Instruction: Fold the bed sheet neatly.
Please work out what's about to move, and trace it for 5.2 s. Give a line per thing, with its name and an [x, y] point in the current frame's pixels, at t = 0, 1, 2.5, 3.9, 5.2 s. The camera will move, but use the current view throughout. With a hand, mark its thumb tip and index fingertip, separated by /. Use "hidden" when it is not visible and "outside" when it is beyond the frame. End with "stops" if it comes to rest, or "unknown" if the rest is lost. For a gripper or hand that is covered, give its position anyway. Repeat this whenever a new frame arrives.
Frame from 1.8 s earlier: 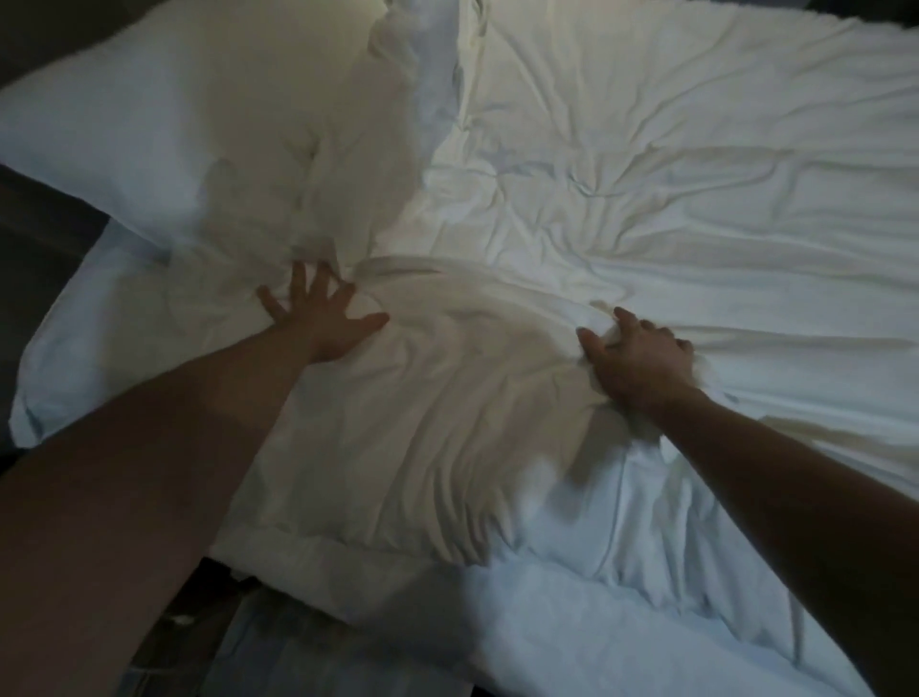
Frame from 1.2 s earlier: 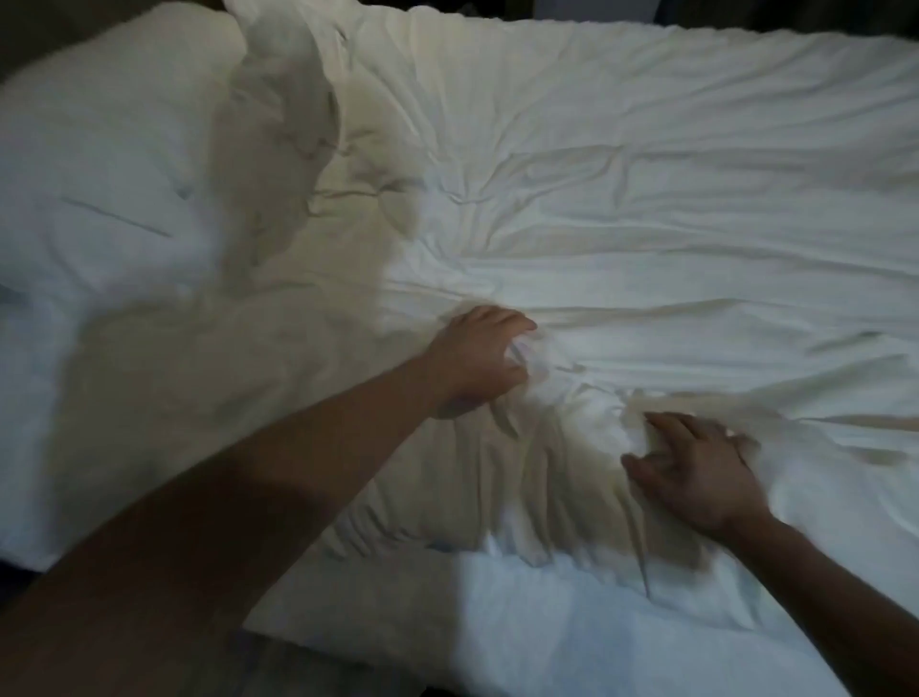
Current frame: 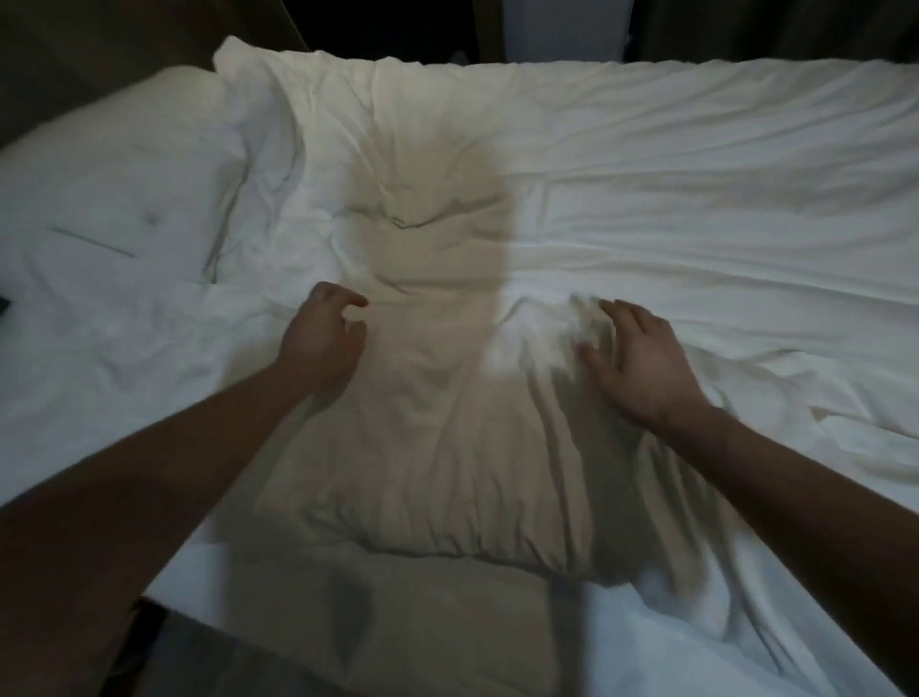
white bed sheet (duvet): [531, 309] [344, 268] [428, 276] [416, 274] [558, 284]
left hand: [358, 322]/[361, 302] [121, 237]/[114, 244] [211, 283]/[185, 250] [242, 256]/[237, 246] [501, 326]/[512, 299]
right hand: [581, 340]/[602, 308] [391, 269]/[409, 284] [437, 305]/[456, 277] [465, 303]/[475, 314] [703, 405]/[728, 375]

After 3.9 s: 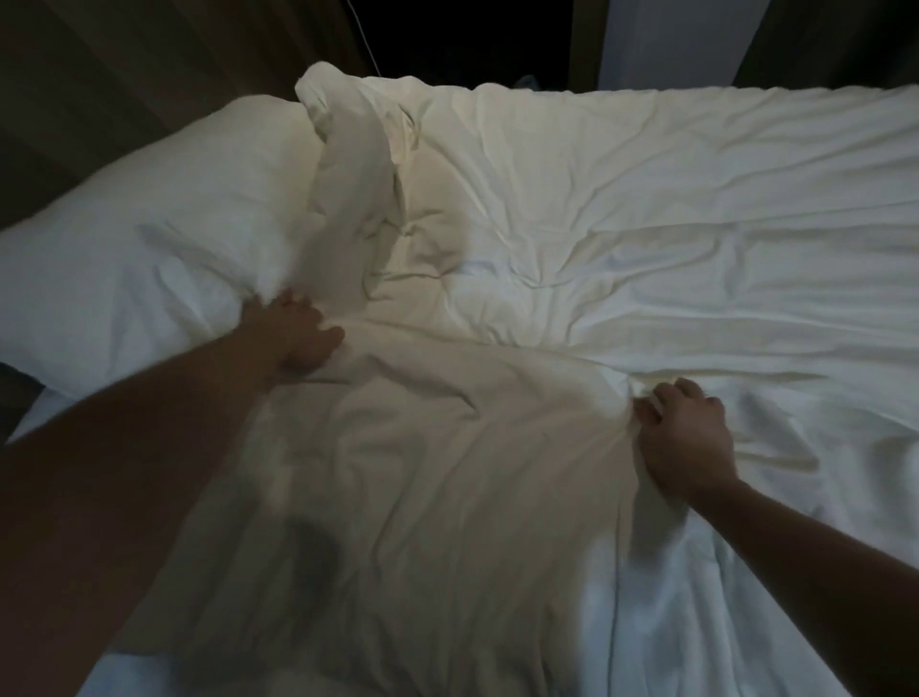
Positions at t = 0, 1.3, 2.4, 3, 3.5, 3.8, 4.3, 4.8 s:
white bed sheet (duvet): [574, 359] [895, 416] outside outside outside outside outside outside
left hand: [341, 332]/[326, 316] [789, 474]/[775, 421] outside outside outside outside outside outside
right hand: [647, 400]/[655, 412] outside outside outside outside outside outside outside

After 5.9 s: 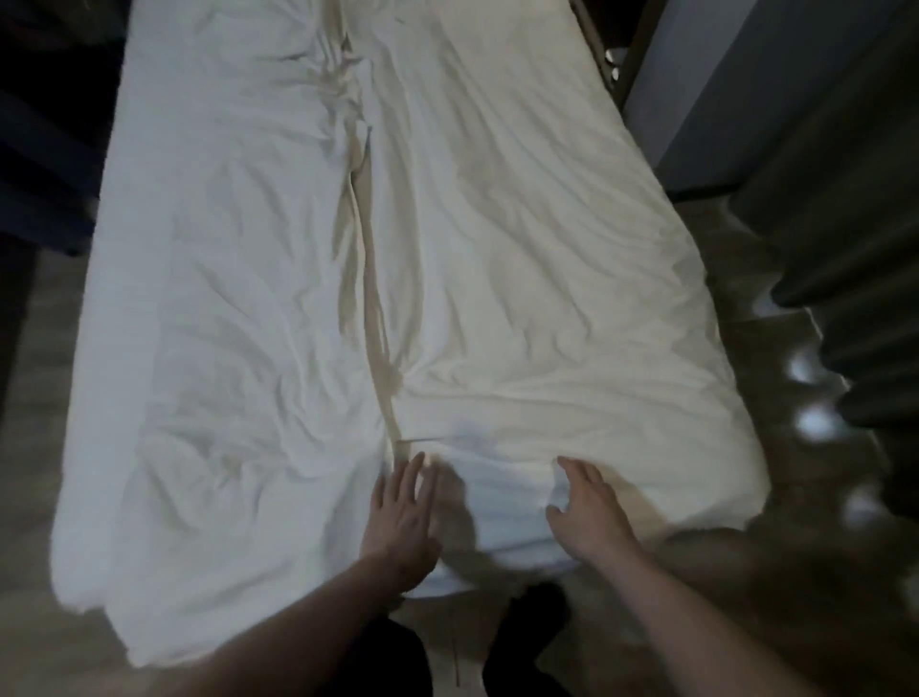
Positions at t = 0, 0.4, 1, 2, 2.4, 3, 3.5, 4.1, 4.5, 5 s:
white bed sheet (duvet): [395, 259] [416, 277] [466, 253] [590, 296] [581, 262] [579, 209] [518, 169] [490, 158] [379, 172] [374, 193]
left hand: [439, 555]/[427, 478] [512, 629]/[510, 588] [696, 447]/[675, 429] [815, 479]/[803, 458] [861, 440]/[865, 413] outside/[887, 405] [842, 463]/[802, 428] [754, 492]/[694, 446] [633, 406]/[531, 418] [428, 479]/[421, 463]
right hand: [550, 507]/[561, 460] [597, 545]/[602, 517] [765, 414]/[767, 398] [822, 392]/[814, 396] [860, 385]/[836, 429] [866, 374]/[826, 343] [820, 278]/[821, 304] [690, 237]/[678, 224] [526, 243]/[525, 219] [488, 218]/[488, 191]

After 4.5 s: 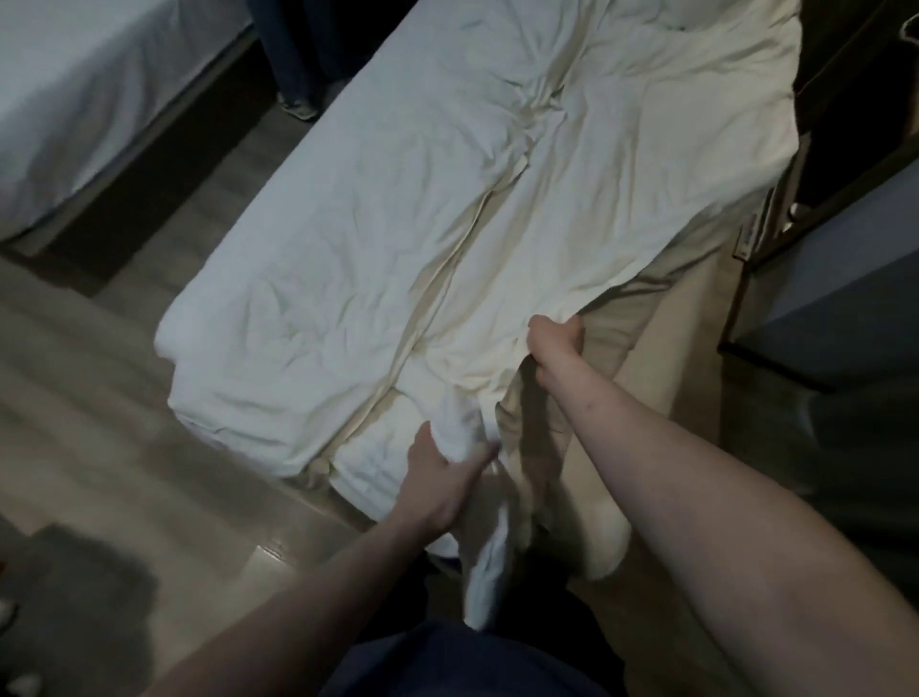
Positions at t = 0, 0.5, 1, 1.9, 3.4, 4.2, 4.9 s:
white bed sheet (duvet): [488, 223] [494, 236] [476, 217] [474, 257] [441, 307] [453, 292] [491, 239]
left hand: [502, 445]/[460, 421] [383, 410]/[386, 402] [213, 347]/[227, 345] [219, 332]/[205, 304] [178, 334]/[170, 317] [209, 304]/[237, 264] [177, 220]/[214, 219]
right hand: [535, 324]/[552, 309] [519, 296]/[536, 278] [347, 217]/[360, 197] [353, 383]/[396, 383] [336, 446]/[350, 482] [324, 437]/[362, 420] [223, 282]/[266, 282]

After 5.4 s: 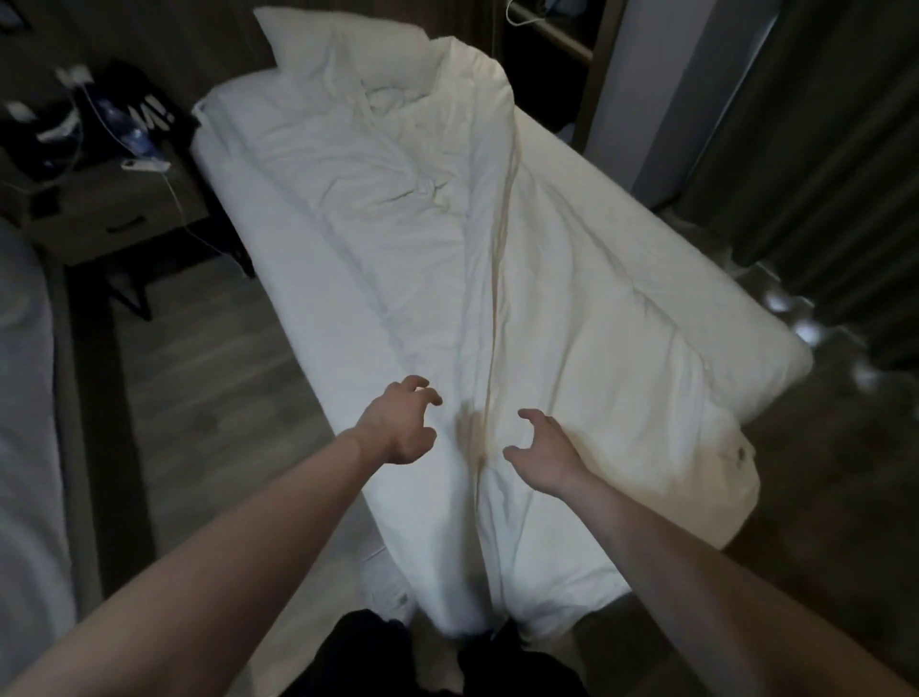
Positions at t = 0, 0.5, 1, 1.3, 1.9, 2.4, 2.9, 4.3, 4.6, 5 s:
white bed sheet (duvet): [510, 295] [510, 295] [510, 295] [510, 295] [506, 302] [487, 299] [473, 286] [455, 252] [443, 232] [437, 236]
left hand: [424, 426]/[438, 396] [373, 352]/[398, 328] [346, 320]/[374, 298] [365, 296]/[396, 276] [467, 254]/[498, 239] [442, 223]/[453, 226] [377, 271]/[391, 266] [395, 100]/[408, 105] [347, 67]/[365, 68] [301, 66]/[307, 68]
right hand: [509, 447]/[519, 410] [448, 389]/[474, 362] [417, 362]/[455, 339] [419, 356]/[456, 339] [463, 323]/[493, 319] [445, 328]/[466, 329] [439, 360]/[443, 360] [385, 164]/[377, 151] [373, 167]/[368, 147] [357, 181]/[347, 176]

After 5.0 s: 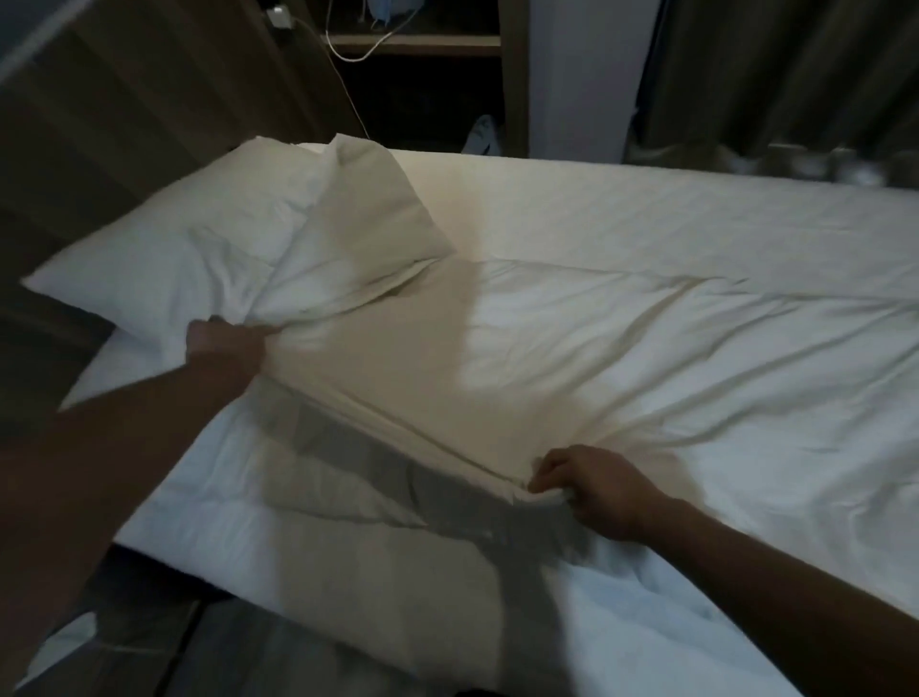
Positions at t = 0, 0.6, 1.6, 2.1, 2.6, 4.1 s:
white bed sheet (duvet): [567, 395] [511, 394] [370, 382] [386, 383] [373, 405] [331, 357]
left hand: [249, 347]/[251, 338] [394, 340]/[363, 286] [205, 460]/[203, 480] [193, 408]/[151, 424] [154, 484]/[130, 506] [209, 214]/[167, 189]
right hand: [580, 499]/[530, 490] [467, 483]/[479, 445] [294, 404]/[319, 389] [437, 536]/[446, 489] [455, 546]/[454, 512] [341, 309]/[377, 276]

